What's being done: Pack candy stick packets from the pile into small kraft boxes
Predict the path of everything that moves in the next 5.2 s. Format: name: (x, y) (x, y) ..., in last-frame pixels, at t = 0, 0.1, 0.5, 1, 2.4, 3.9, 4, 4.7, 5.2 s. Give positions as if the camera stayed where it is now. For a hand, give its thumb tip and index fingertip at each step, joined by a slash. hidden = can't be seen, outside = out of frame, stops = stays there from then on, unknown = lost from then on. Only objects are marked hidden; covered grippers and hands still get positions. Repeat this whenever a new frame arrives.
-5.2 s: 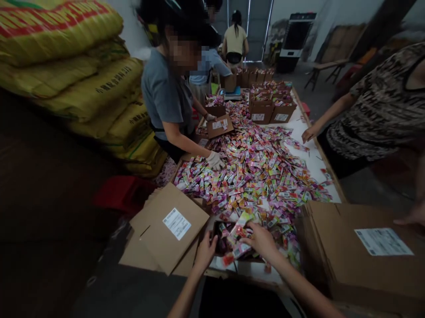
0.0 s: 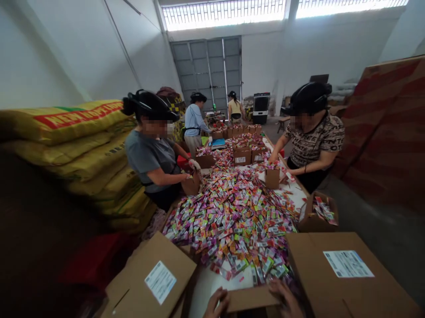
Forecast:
small kraft box: (252, 303) (251, 303) (251, 312) (264, 313) outside outside outside (230, 293) (228, 295)
right hand: (275, 304)/(268, 291) (275, 306)/(268, 291) (263, 287)/(265, 286) (242, 285)/(237, 278) (260, 297)/(262, 277) (240, 228)/(239, 222) (239, 233)/(238, 227) (236, 244)/(234, 253) (266, 256)/(271, 256)

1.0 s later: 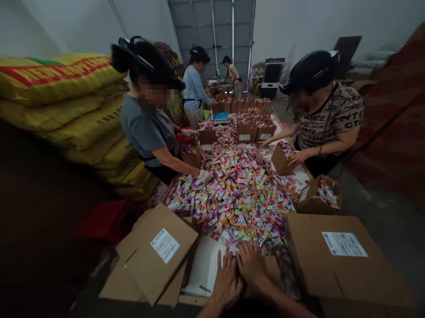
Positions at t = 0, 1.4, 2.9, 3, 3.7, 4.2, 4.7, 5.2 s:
small kraft box: (258, 276) (252, 281) (233, 279) (232, 278) (226, 257) (225, 258) (222, 257) (222, 255)
left hand: (237, 277)/(238, 256) (252, 310)/(262, 277) unknown
right hand: (239, 254)/(235, 249) (255, 264)/(258, 248) (239, 204)/(238, 198) (237, 209)/(236, 203) (235, 218)/(231, 225) (261, 229)/(265, 229) (262, 210)/(263, 210) (240, 221)/(239, 229)

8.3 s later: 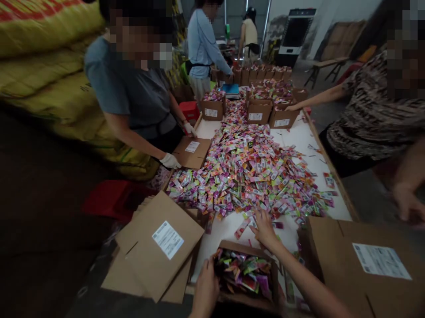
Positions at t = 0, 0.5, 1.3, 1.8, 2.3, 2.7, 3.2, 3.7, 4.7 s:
handful of candy stick packets: hidden hidden (255, 221) (267, 220) (247, 272) (260, 272) (250, 278) (248, 275) hidden
left hand: (212, 278)/(215, 255) (214, 278)/(213, 261) (216, 274)/(213, 255) (219, 264)/(220, 248) (230, 280)/(238, 259) (242, 274)/(247, 257) (226, 263)/(230, 257) (240, 265)/(240, 262) (230, 262)/(229, 257)
right hand: (252, 225)/(251, 210) (237, 225)/(229, 217) (255, 228)/(255, 211) (269, 230)/(264, 213) (258, 287)/(247, 267) (275, 264)/(267, 264) (257, 271)/(251, 273) (253, 296)/(247, 287) (288, 248)/(287, 243)

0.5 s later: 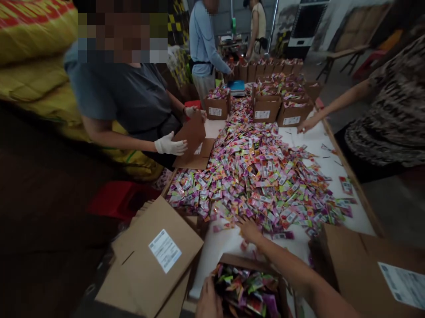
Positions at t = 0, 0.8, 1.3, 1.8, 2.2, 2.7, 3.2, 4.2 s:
small kraft box: (251, 290) (250, 294) (250, 296) (246, 301) (249, 295) (250, 297) (249, 293) (253, 293)
handful of candy stick packets: hidden (260, 230) (274, 236) (250, 298) (266, 298) (253, 304) (251, 299) hidden
left hand: (213, 297)/(213, 275) (215, 293)/(213, 269) (218, 283)/(220, 263) (230, 306)/(240, 281) (244, 296)/(250, 275) (226, 283)/(231, 275) (242, 283)/(242, 280) (231, 281)/(231, 274)
right hand: (241, 234)/(232, 225) (261, 238)/(260, 219) (276, 249)/(270, 227) (263, 317)/(250, 290) (283, 293)/(274, 290) (261, 297)/(255, 298) outside/(249, 314) (301, 276)/(298, 267)

